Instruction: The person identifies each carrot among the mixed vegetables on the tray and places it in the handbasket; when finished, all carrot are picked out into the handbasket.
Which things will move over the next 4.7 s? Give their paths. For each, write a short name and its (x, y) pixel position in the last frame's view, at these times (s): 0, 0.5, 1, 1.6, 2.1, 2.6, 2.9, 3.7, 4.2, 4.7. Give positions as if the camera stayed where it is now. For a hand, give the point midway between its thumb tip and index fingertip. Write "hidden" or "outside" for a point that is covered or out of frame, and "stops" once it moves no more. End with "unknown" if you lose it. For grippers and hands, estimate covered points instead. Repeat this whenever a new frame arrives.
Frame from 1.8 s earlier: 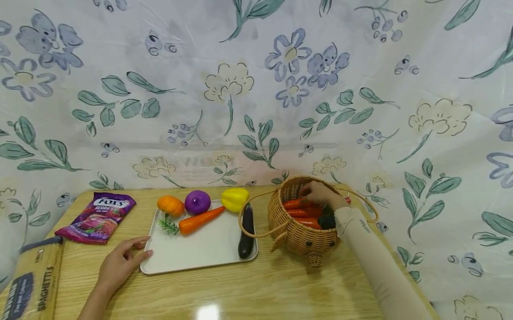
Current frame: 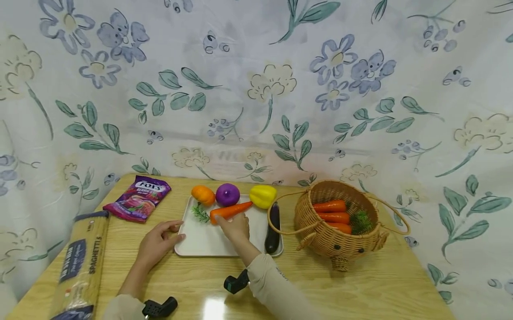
orange carrot with green leaves: (229, 212) (232, 210) (235, 211) (237, 217) (238, 221) (240, 230) (238, 232) (278, 248) (310, 222) (340, 195)
right hand: (218, 217) (220, 210) (224, 216) (230, 227) (231, 228) (235, 236) (235, 239) (284, 251) (319, 225) (345, 197)

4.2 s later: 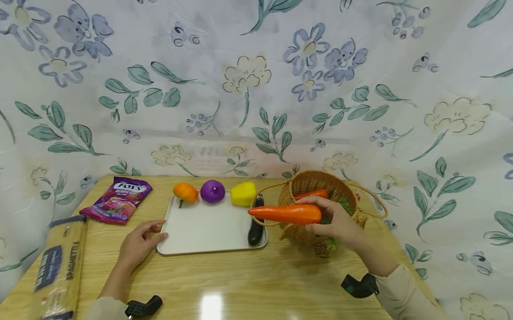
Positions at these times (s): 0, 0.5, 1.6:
orange carrot with green leaves: (289, 213) (318, 185) (318, 183)
right hand: (297, 215) (322, 187) (321, 181)

